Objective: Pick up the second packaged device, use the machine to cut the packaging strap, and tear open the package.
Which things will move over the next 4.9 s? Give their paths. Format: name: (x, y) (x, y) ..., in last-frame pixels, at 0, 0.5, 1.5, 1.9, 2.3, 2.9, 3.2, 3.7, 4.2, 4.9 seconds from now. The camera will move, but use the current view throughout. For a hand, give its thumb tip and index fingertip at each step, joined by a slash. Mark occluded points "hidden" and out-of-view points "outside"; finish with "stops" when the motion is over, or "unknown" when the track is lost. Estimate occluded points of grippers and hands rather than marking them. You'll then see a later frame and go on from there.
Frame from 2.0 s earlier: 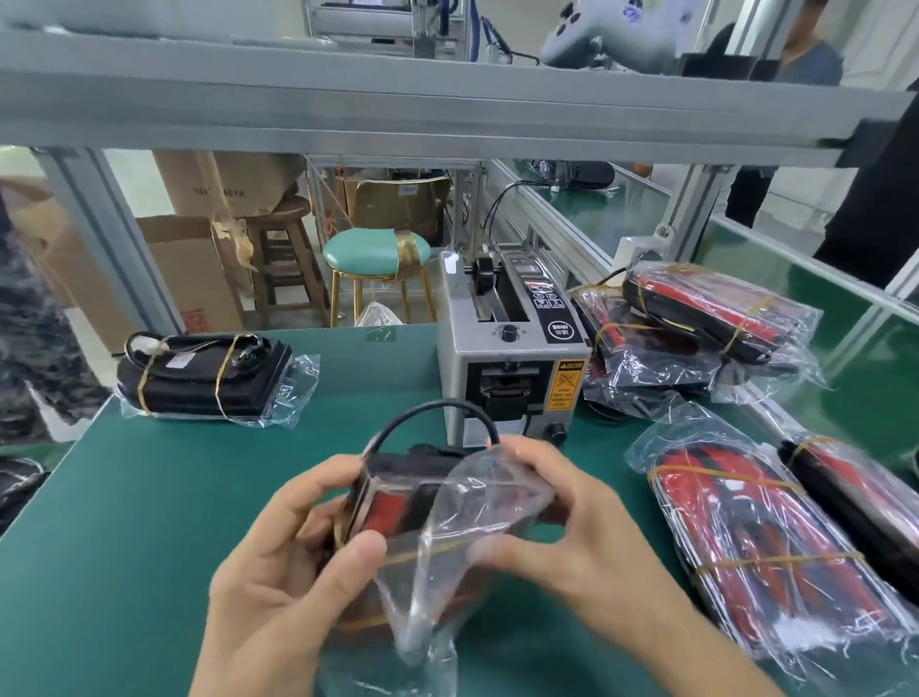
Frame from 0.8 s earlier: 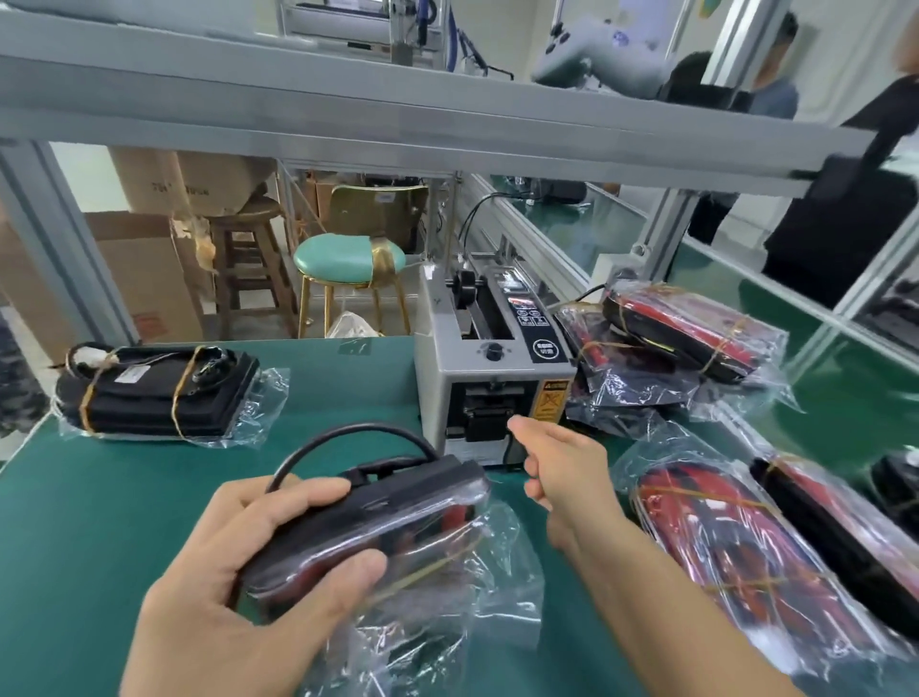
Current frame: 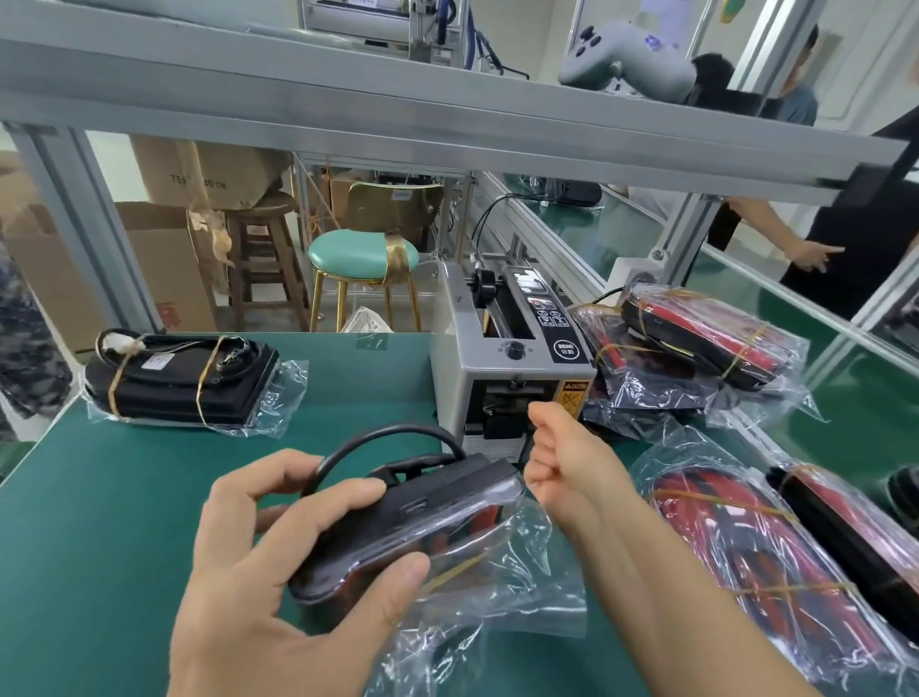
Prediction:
bagged red and black lamp with cable and rubber bands: (414, 540) (429, 542) (438, 486) (444, 488) (449, 488) (458, 492) (448, 495) (467, 491) (458, 493) (440, 520)
left hand: (433, 579)/(413, 507) (462, 578)/(437, 519) (470, 503)/(440, 424) (473, 503)/(446, 436) (479, 504)/(466, 441) (489, 505)/(483, 456) (481, 506)/(478, 472) (491, 517)/(485, 457) (392, 523)/(373, 459) (425, 541)/(418, 453)
right hand: (521, 412)/(555, 425) (484, 496)/(471, 498) (456, 441)/(458, 449) (459, 446)/(457, 456) (463, 454)/(465, 463) (475, 461)/(477, 467) (466, 435)/(475, 401) (464, 446)/(475, 413) (481, 541)/(476, 461) (463, 560)/(447, 456)

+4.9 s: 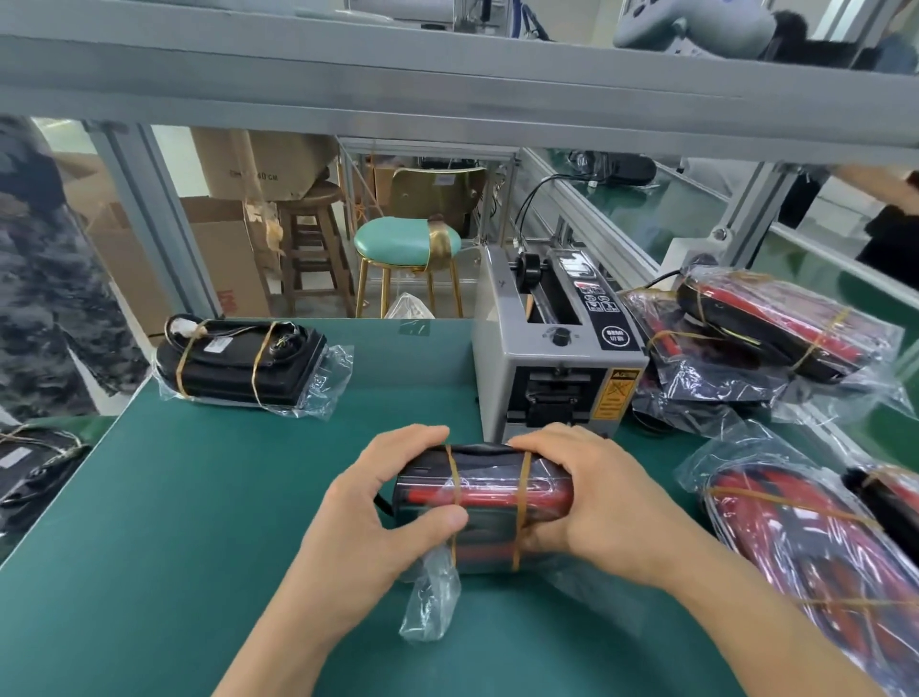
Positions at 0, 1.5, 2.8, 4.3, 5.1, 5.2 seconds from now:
bagged red and black lamp with cable and rubber bands: (481, 506) (475, 504) (444, 534) (435, 530) (446, 526) (449, 526)
left hand: (467, 526)/(459, 438) (446, 537)/(426, 469) (459, 569)/(398, 562) (459, 567)/(438, 522) (450, 573)/(416, 524) (451, 577)/(420, 511)
right hand: (504, 548)/(488, 443) (551, 391)/(538, 390) (434, 507)/(428, 523) (426, 523)/(424, 533) (412, 514)/(450, 481) (436, 496)/(450, 479)

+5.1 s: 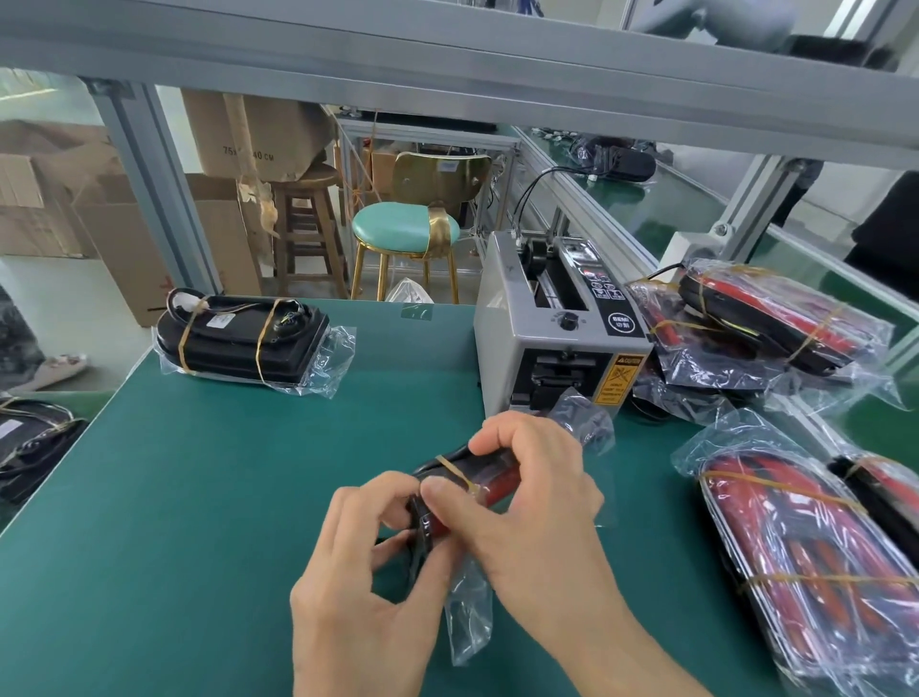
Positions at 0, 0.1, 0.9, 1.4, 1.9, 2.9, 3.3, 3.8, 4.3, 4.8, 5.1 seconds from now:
bagged red and black lamp with cable and rubber bands: (462, 496) (464, 496) (485, 510) (474, 499) (475, 496) (471, 507) (472, 506) stops
left hand: (466, 540)/(435, 492) (468, 543)/(439, 479) (529, 509)/(530, 413) (505, 509)/(498, 482) (503, 501)/(501, 478) (500, 573)/(503, 501) (499, 567)/(502, 499) (496, 575)/(504, 488) (494, 575)/(499, 484) (496, 572)/(516, 492) (497, 570)/(517, 501)
right hand: (428, 484)/(465, 454) (450, 468)/(465, 452) (544, 510)/(550, 525) (591, 426)/(582, 426) (565, 367)/(573, 374) (519, 454)/(516, 466) (513, 465)/(507, 474) (510, 469)/(507, 481) (518, 464)/(511, 472) (511, 473)/(513, 483) (511, 472)/(516, 487)

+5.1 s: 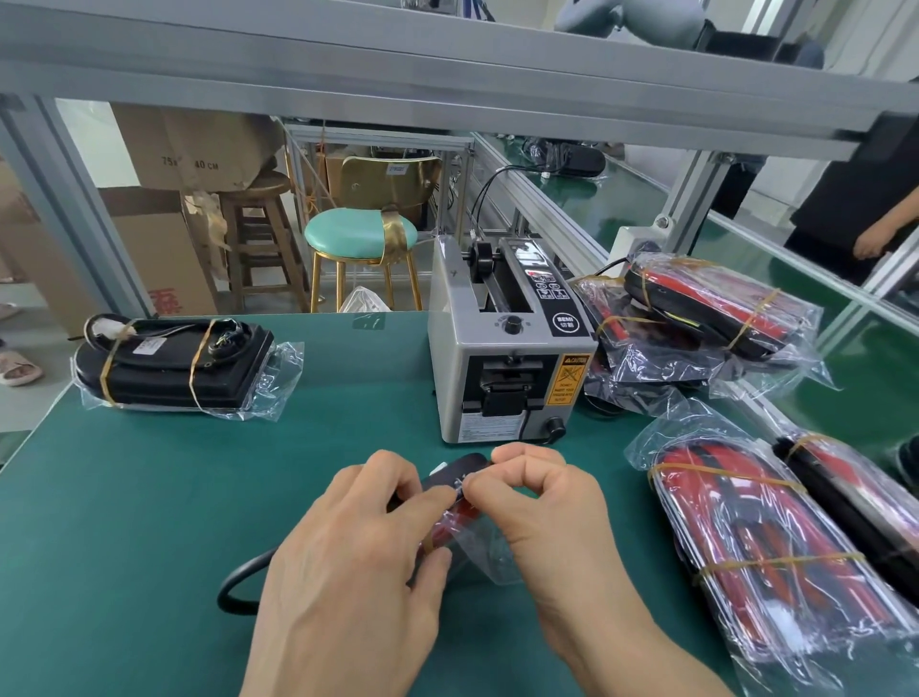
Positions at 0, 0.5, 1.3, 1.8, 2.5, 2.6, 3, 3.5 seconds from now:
bagged red and black lamp with cable and rubber bands: (422, 529) (422, 533) (413, 536) (413, 535) (442, 514) (443, 518) (436, 524) (413, 542)
left hand: (446, 592)/(461, 519) (443, 585)/(458, 524) (447, 563)/(463, 508) (443, 567)/(459, 504) (432, 567)/(403, 455) (405, 569)/(379, 462) (392, 584)/(364, 497) (342, 383)/(333, 433)
right hand: (455, 488)/(460, 505) (440, 477)/(450, 461) (451, 489)/(455, 474) (447, 474)/(456, 474) (494, 641)/(466, 518) (473, 607)/(473, 491) (468, 588)/(476, 503) (442, 540)/(400, 498)

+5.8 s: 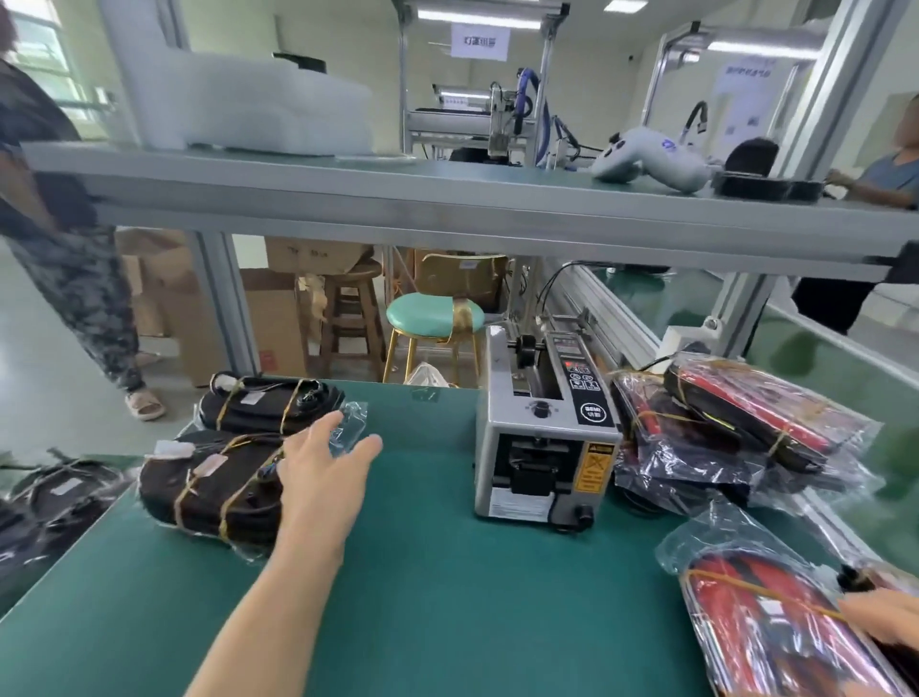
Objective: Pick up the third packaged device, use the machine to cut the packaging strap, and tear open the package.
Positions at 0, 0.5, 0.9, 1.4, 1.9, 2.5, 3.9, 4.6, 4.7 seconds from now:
bagged red and black lamp with rubber bands: (761, 412) (761, 412) (761, 412) (778, 407) (815, 440) (493, 515) (514, 586) (546, 608) (539, 626)

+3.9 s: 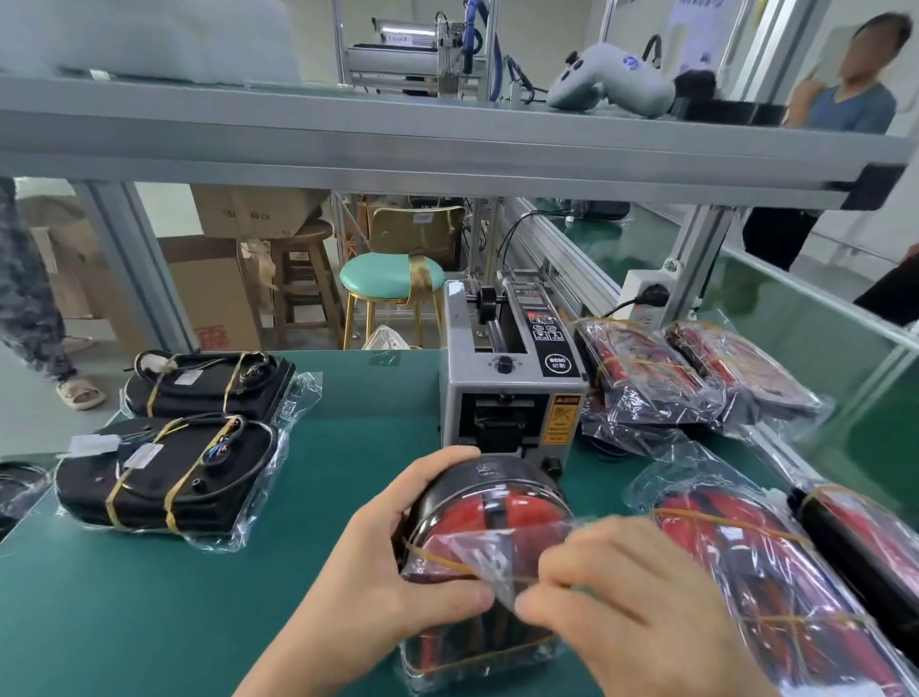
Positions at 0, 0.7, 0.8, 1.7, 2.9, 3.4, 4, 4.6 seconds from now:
bagged red and black lamp with rubber bands: (484, 563) (512, 583) (508, 599) (441, 570) (448, 560) (385, 540) (373, 536) (385, 526)
left hand: (498, 603)/(489, 456) (496, 661)/(538, 589) (428, 676)/outside (436, 642)/(409, 515) (432, 635)/(457, 495) (414, 560)/(382, 455) (417, 576)/(381, 463) (448, 571)/(397, 464)
right hand: (529, 570)/(518, 582) (498, 647)/(512, 490) (504, 648)/(508, 513) (441, 606)/(458, 455) (449, 610)/(456, 485) (539, 446)/(531, 444) (511, 415)/(517, 417) (522, 428)/(547, 440)

